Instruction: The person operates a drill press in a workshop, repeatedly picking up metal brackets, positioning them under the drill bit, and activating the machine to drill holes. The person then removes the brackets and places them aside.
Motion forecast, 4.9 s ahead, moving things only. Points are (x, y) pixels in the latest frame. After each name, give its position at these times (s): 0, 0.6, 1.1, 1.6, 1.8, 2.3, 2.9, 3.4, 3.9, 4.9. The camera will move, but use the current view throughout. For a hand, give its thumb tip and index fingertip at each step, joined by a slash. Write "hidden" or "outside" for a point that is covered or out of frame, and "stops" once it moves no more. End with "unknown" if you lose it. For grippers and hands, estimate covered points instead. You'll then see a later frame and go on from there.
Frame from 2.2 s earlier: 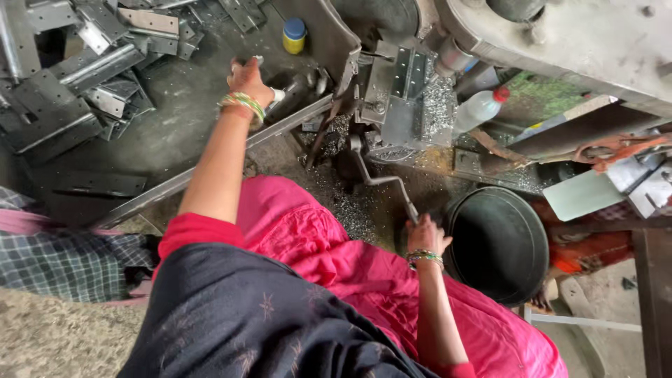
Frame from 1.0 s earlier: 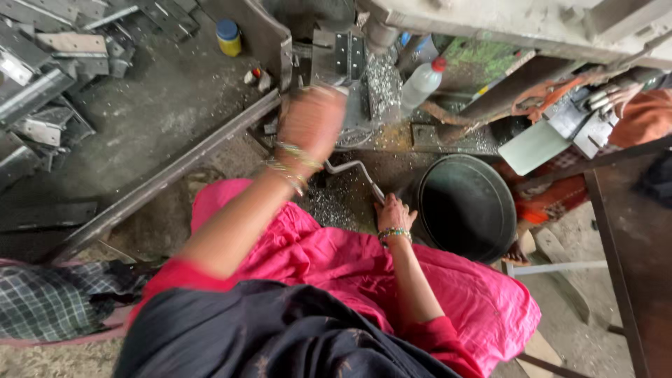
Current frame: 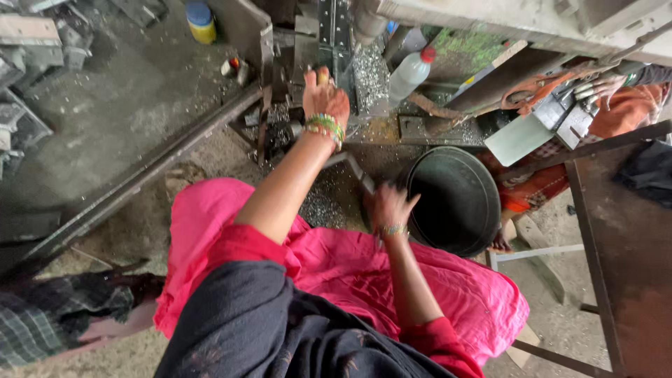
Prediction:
bent metal drill press lever: (348, 156) (349, 151) (353, 153) (351, 155) (349, 160) (351, 148) (362, 151) (355, 159) (351, 150) (349, 161)
steel hinge bracket: (335, 72) (335, 52) (336, 55) (340, 48) (340, 41) (341, 89) (340, 93) (331, 88) (333, 61) (336, 45)
left hand: (335, 95)/(328, 90) (338, 91)/(335, 87) (332, 78)/(324, 81) (336, 70)/(329, 61) (341, 70)/(335, 66) (350, 110)/(357, 105) (337, 126)/(331, 129) (327, 118)/(323, 115) (337, 97)/(331, 101) (154, 128)/(151, 128)
right hand: (368, 190)/(384, 181) (369, 191)/(383, 189) (384, 187)/(391, 183) (367, 187)/(382, 177) (363, 200)/(378, 192) (375, 182)/(389, 174) (381, 175)/(396, 168) (377, 187)/(391, 181) (379, 191)/(387, 184) (370, 205)/(381, 196)

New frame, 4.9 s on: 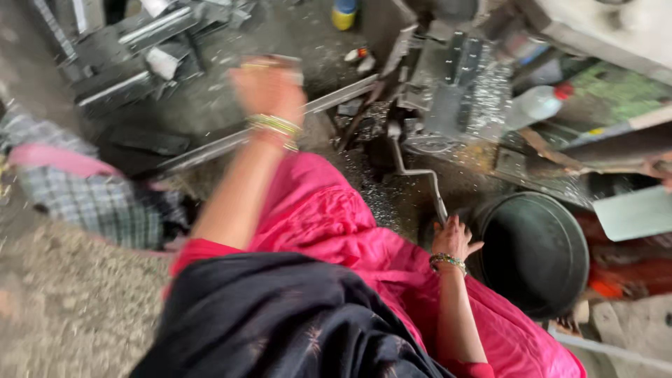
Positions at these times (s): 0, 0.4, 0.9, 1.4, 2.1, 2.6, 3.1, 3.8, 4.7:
bent metal drill press lever: (432, 174) (440, 171) (439, 170) (443, 168) (429, 176) (433, 178) (430, 173) (449, 168) (450, 175)
steel hinge bracket: (463, 60) (463, 60) (463, 60) (463, 60) (474, 52) (486, 31) hidden hidden hidden
steel hinge bracket: hidden (107, 51) (306, 71) (468, 108) (465, 95) (470, 92) (472, 74) (467, 115) (466, 106)
left hand: (286, 86)/(283, 86) (169, 93)/(104, 57) (298, 92)/(288, 88) (438, 142)/(434, 136) (447, 128)/(444, 119) (446, 119)/(439, 114) (447, 106)/(439, 104) (426, 145)/(432, 128) (449, 129)/(444, 124)
right hand: (437, 224)/(452, 219) (442, 225)/(456, 222) (445, 220)/(458, 223) (453, 214)/(468, 211) (433, 227)/(452, 219) (434, 221)/(452, 215) (439, 217)/(454, 216) (458, 204)/(478, 199) (456, 211)/(475, 204)

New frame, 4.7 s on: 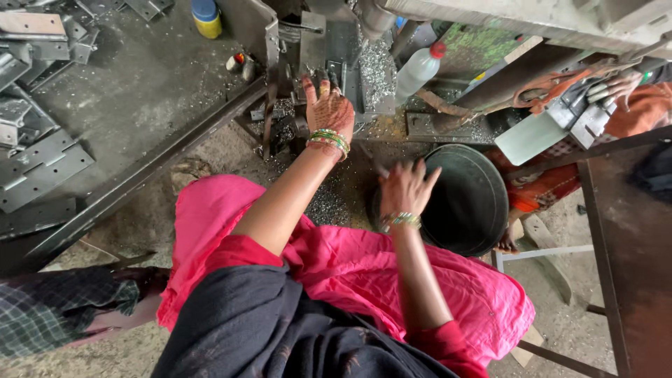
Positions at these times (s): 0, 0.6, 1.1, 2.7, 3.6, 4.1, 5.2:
bent metal drill press lever: (365, 151) (355, 150) (349, 148) (369, 145) (377, 148) (369, 153) (354, 155)
steel hinge bracket: (341, 86) (343, 77) (334, 61) (343, 42) (343, 42) (343, 42) hidden
steel hinge bracket: (41, 170) (41, 170) (41, 170) (39, 171) (268, 109) (348, 91) (342, 50)
left hand: (344, 109)/(339, 106) (337, 115)/(333, 105) (334, 93)/(328, 91) (84, 156)/(44, 152) (266, 108)/(267, 97) (357, 119)/(355, 110) (349, 85)/(340, 78)
right hand: (382, 182)/(397, 170) (372, 187)/(384, 176) (374, 191)/(387, 181) (393, 191)/(406, 185) (406, 186)/(416, 184) (390, 186)/(402, 180) (377, 189)/(389, 178)

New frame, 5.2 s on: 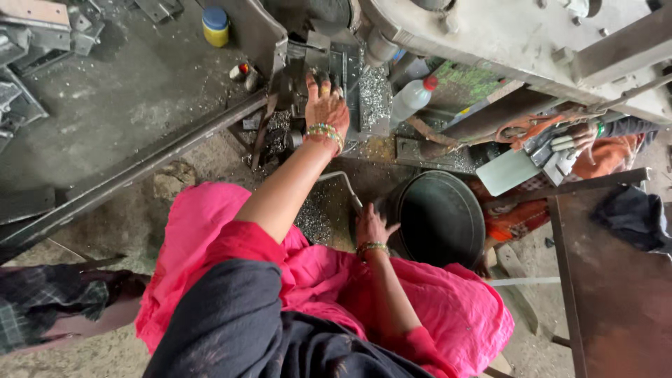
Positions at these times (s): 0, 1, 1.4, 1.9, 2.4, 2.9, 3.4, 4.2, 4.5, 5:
bent metal drill press lever: (342, 174) (353, 165) (348, 167) (342, 175) (344, 171) (341, 177) (353, 170) (355, 163) (349, 164) (354, 171)
steel hinge bracket: (341, 76) (341, 128) (337, 110) (338, 101) (342, 88) (337, 75) (343, 63) stops
steel hinge bracket: hidden hidden hidden hidden hidden hidden hidden (71, 94) (154, 92) (341, 113)
left hand: (345, 109)/(337, 101) (335, 137)/(338, 126) (343, 121)/(335, 120) (338, 135)/(334, 123) (338, 122)/(332, 113) (338, 109)/(336, 99) (334, 94)/(332, 87) (88, 110)/(61, 96) (165, 92)/(147, 88) (346, 144)/(355, 122)
right hand: (362, 209)/(374, 200) (371, 201)/(383, 191) (372, 201)/(380, 191) (364, 214)/(374, 205) (361, 218)/(372, 210) (361, 217)/(371, 209) (369, 217)/(380, 208) (379, 205)/(388, 200) (376, 206)/(382, 203) (374, 201)/(381, 197)

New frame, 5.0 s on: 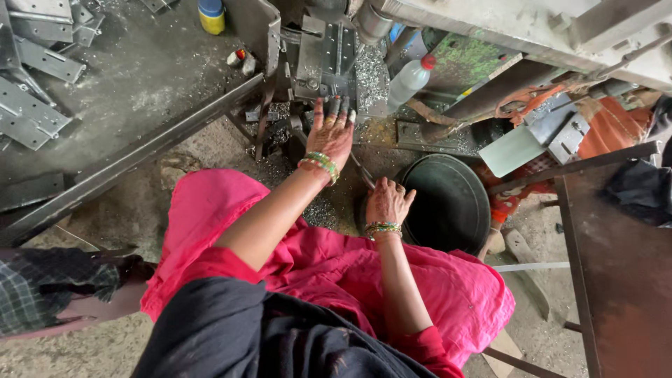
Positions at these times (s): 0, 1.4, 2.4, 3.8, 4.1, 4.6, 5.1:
steel hinge bracket: (338, 100) (339, 62) (332, 110) (336, 88) (338, 82) (334, 60) (343, 53)
left hand: (345, 131)/(353, 108) (334, 103)/(331, 96) (337, 147)/(333, 123) (336, 118)/(332, 110) (332, 115)/(330, 105) (334, 95)/(329, 92) (307, 81)/(310, 77)
right hand: (375, 189)/(382, 185) (372, 203)/(382, 194) (371, 196)/(382, 188) (382, 198)/(391, 195) (371, 211)/(381, 202) (376, 201)/(383, 197) (376, 210)/(387, 202)

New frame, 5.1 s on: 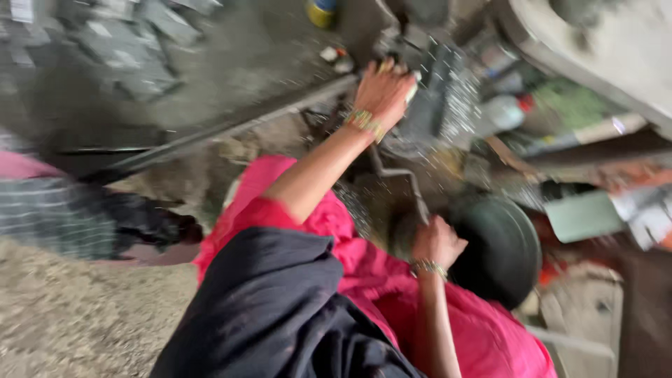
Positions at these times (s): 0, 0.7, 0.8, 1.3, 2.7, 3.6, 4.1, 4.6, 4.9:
bent metal drill press lever: (411, 174) (413, 176) (412, 175) (404, 172) (407, 180) (410, 179) (417, 182) (409, 187) (412, 190)
steel hinge bracket: hidden (156, 60) (158, 62) (422, 111) (433, 84) (412, 117) (431, 106) (424, 113) (425, 119)
left hand: (397, 86)/(400, 83) (197, 68)/(186, 63) (191, 59)/(186, 62) (432, 107)/(422, 109) (422, 116)/(419, 108) (410, 145)/(405, 126) (437, 121)/(428, 120) (423, 134)/(417, 128) (425, 138)/(416, 132)
right hand: (418, 229)/(431, 223) (417, 229)/(431, 222) (417, 227)/(431, 220) (416, 223)/(428, 214) (414, 220)/(431, 213) (422, 212)/(438, 207) (427, 214)/(441, 210) (415, 221)/(431, 217) (419, 232)/(430, 230)

